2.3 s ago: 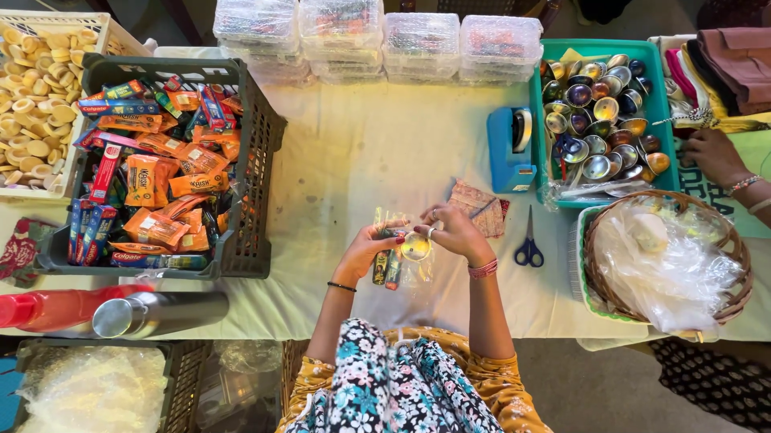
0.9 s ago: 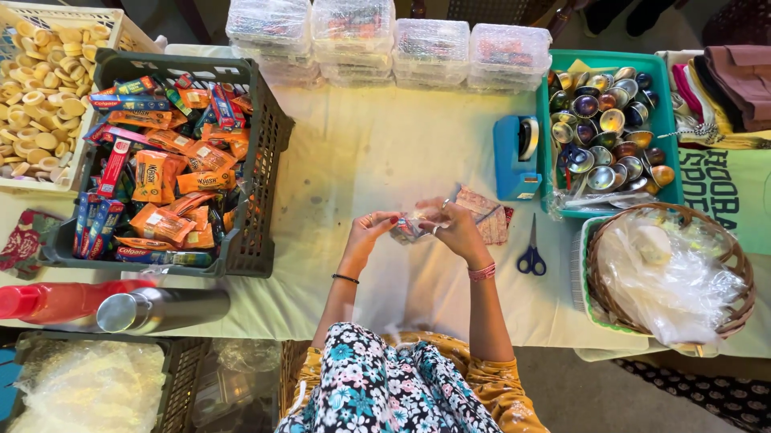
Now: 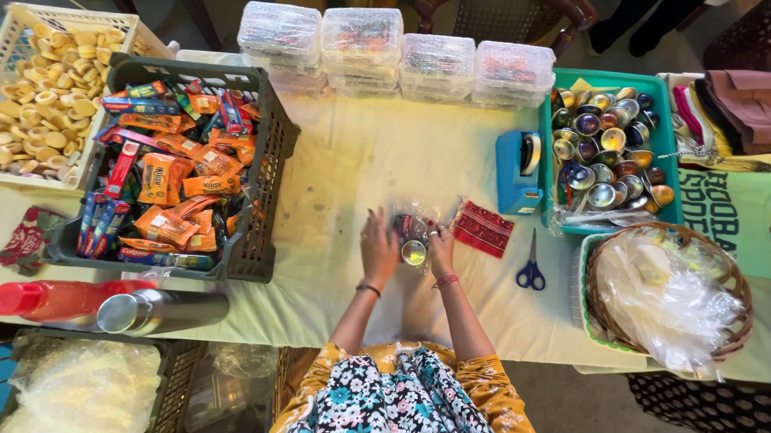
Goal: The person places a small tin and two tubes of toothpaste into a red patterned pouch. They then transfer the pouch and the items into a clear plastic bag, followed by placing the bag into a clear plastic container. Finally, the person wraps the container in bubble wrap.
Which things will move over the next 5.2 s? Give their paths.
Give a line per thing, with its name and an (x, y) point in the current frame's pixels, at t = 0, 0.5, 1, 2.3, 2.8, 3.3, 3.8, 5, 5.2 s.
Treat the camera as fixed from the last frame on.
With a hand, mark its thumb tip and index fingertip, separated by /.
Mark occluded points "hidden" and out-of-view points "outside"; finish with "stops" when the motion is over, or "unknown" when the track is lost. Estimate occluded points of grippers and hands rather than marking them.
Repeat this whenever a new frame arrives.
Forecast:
clear plastic bag with toothpaste tubes and small tin: (413, 238) (401, 232) (399, 231) (407, 209) (407, 209) (407, 209) (407, 209) (405, 202) (409, 195)
clear plastic container with hinged lid: hidden hidden hidden hidden (392, 216) (402, 249) (397, 246) (403, 288) (400, 277)
left hand: (394, 229)/(380, 211) (406, 273)/(393, 241) (308, 350)/(291, 335) unknown
right hand: (428, 222)/(422, 222) (400, 241)/(412, 217) (400, 243)/(430, 222) (405, 264)/(420, 235) (427, 249)/(423, 239) (449, 229)/(438, 216) (423, 249)/(419, 241) (424, 192)/(436, 192) (439, 185)/(437, 177)

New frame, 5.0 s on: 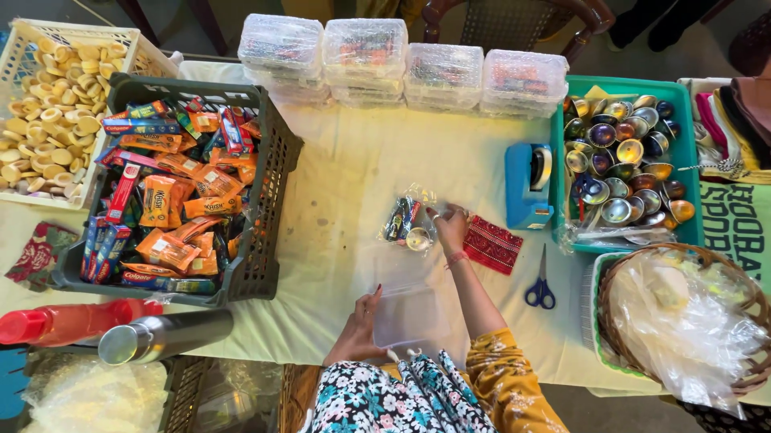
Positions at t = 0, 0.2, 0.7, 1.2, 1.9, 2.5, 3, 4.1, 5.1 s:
clear plastic bag with toothpaste tubes and small tin: (411, 220) (415, 214) (410, 240) (406, 261) (410, 264) (410, 268) stops
clear plastic container with hinged lid: (407, 313) (404, 300) (405, 257) (402, 263) (402, 263) (406, 267) (406, 267) (406, 267) (414, 267)
left hand: (389, 352)/(380, 285) (386, 339)/(373, 279) (396, 295)/(371, 248) (406, 307)/(368, 251) (400, 279)/(397, 248) (404, 281)/(400, 256) (398, 282)/(396, 262) (398, 282)/(396, 266) (364, 230)/(373, 225)
right hand: (430, 209)/(442, 209) (445, 203)/(443, 195) (440, 232)/(445, 232) (436, 253)/(442, 251) (438, 272)/(441, 269) (427, 276)/(420, 249) (433, 275)/(423, 257) (421, 273)/(423, 257) (473, 250)/(463, 248)

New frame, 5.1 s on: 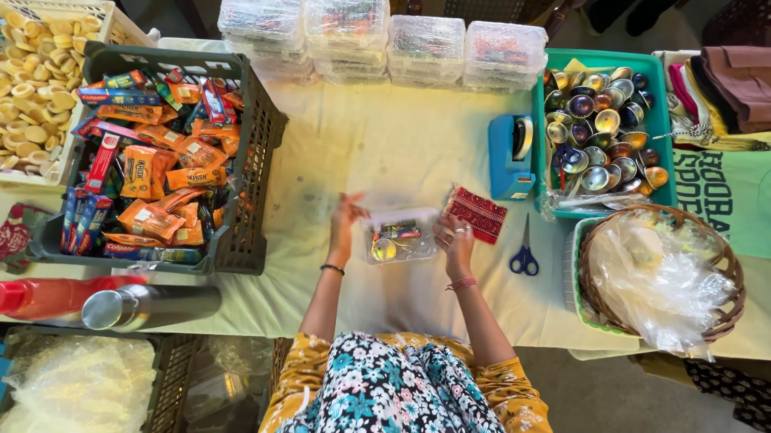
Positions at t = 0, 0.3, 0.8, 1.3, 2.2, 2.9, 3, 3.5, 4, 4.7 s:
clear plastic bag with toothpaste tubes and small tin: (399, 238) (404, 233) (400, 223) (386, 208) stops
red patterned pouch: (476, 214) (476, 214) (476, 214) (499, 222) (507, 221) stops
clear plastic container with hinged lid: (401, 236) (401, 233) (397, 223) (388, 209) stops
bubble wrap sheet: hidden hidden hidden hidden (228, 358) (348, 248) (363, 230) (391, 228) (387, 269) (390, 267)
left hand: (350, 201)/(359, 198) (392, 247)/(387, 222) (398, 251)/(399, 223) (381, 258)/(376, 233) (242, 340)/(232, 341) (392, 291)/(398, 276) (404, 280)/(410, 265) (420, 302)/(417, 290) (371, 255)/(368, 259) (351, 257)/(322, 239)
right hand: (459, 218)/(449, 217) (425, 235)/(432, 224) (432, 233)/(440, 217) (476, 241)/(494, 224) (476, 259)/(486, 239) (396, 248)/(389, 238) (397, 244)/(393, 237) (434, 227)/(427, 223) (422, 238)/(412, 248) (432, 234)/(424, 233)

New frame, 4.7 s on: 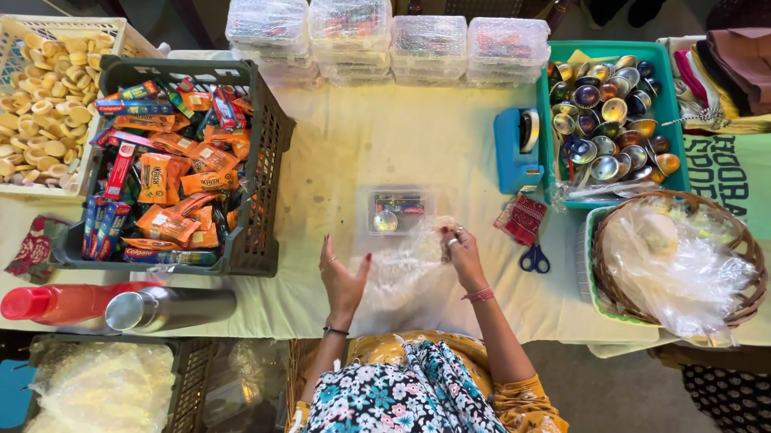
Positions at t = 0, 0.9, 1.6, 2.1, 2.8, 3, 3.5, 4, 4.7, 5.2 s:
bubble wrap sheet: (405, 267) (375, 247) (391, 286) (397, 272) (386, 259) (385, 254) (387, 251) (364, 254) (376, 289) (383, 288)
left hand: (367, 257)/(338, 240) (322, 236)/(330, 238) (401, 265)/(393, 257) (382, 254)/(375, 250) (360, 246)/(360, 247) (386, 256)/(373, 226) (349, 247)/(347, 248) (323, 231)/(318, 233) (378, 251)/(363, 221) (392, 258)/(391, 249)
right hand: (446, 233)/(438, 232) (443, 240)/(440, 236) (419, 251)/(418, 250) (417, 252)/(416, 245) (410, 259)/(416, 236) (412, 256)/(417, 241) (440, 239)/(438, 233) (425, 256)/(424, 255) (421, 260)/(417, 272) (420, 261)/(421, 255)

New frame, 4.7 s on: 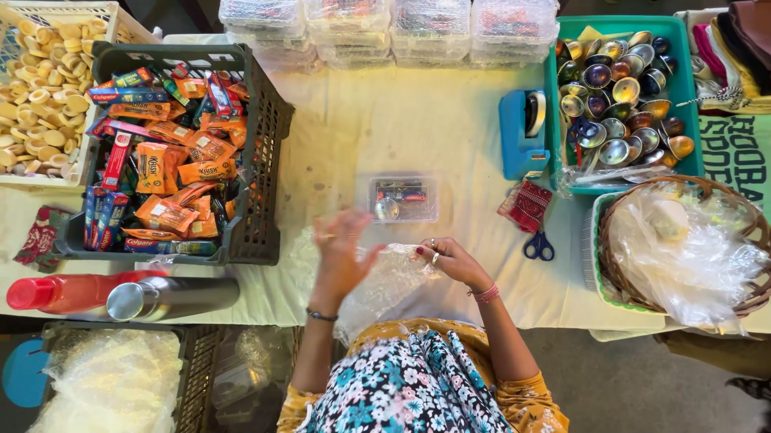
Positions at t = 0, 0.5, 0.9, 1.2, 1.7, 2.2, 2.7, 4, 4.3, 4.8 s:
clear plastic bag with toothpaste tubes and small tin: (401, 198) (401, 198) (401, 198) (401, 198) (401, 198) (401, 198) (401, 198) (398, 196) (453, 196) (471, 193)
clear plastic container with hinged lid: (404, 198) (404, 198) (404, 198) (404, 198) (404, 198) (404, 198) (404, 198) (400, 197) (456, 199) (475, 196)
bubble wrap sheet: (376, 281) (382, 281) (381, 270) (386, 262) (388, 271) (379, 279) (389, 264) (369, 256) (383, 241) (385, 213)
left hand: (376, 244)/(359, 214) (390, 250)/(389, 241) (395, 268)/(382, 258) (393, 262)/(398, 254) (396, 261)/(395, 255) (405, 277)/(397, 267) (399, 277)/(381, 259) (412, 273)/(375, 239) (426, 243)/(397, 214) (437, 230)/(425, 187)
right hand: (420, 251)/(417, 262) (419, 252)/(420, 246) (424, 244)/(422, 250) (418, 250)/(416, 241) (419, 252)/(418, 246) (406, 258)/(403, 249) (420, 238)/(416, 240) (419, 230)/(409, 179) (458, 231)/(475, 189) (493, 218)/(494, 208)

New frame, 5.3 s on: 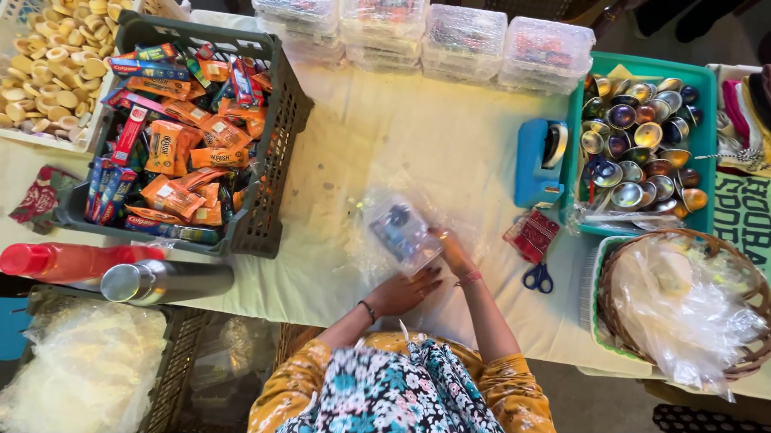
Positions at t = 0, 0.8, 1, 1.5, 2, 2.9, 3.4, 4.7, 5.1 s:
clear plastic bag with toothpaste tubes and small tin: (400, 231) (413, 225) (412, 224) (410, 228) (405, 232) (411, 214) (415, 199) (400, 215) (402, 218)
clear plastic container with hinged lid: (404, 235) (417, 229) (415, 227) (414, 231) (407, 235) (415, 217) (418, 203) (402, 219) (405, 222)
bubble wrap sheet: (392, 241) (400, 244) (401, 242) (396, 236) (395, 239) (396, 236) (376, 220) (390, 220) (398, 226)
left hand: (422, 295)/(439, 281) (412, 279)/(376, 220) (403, 279)/(367, 227) (364, 232)/(329, 216) (357, 203)/(349, 204) (385, 277)/(386, 237) (426, 290)/(430, 254) (397, 260)/(367, 212) (376, 210)/(384, 188)
right hand: (434, 229)/(426, 229) (449, 231)/(439, 230) (441, 232)/(441, 226) (432, 242)/(441, 231) (427, 248)/(438, 237) (441, 220)/(445, 210) (441, 222)/(444, 211) (429, 231)/(431, 219) (424, 233)/(429, 224)

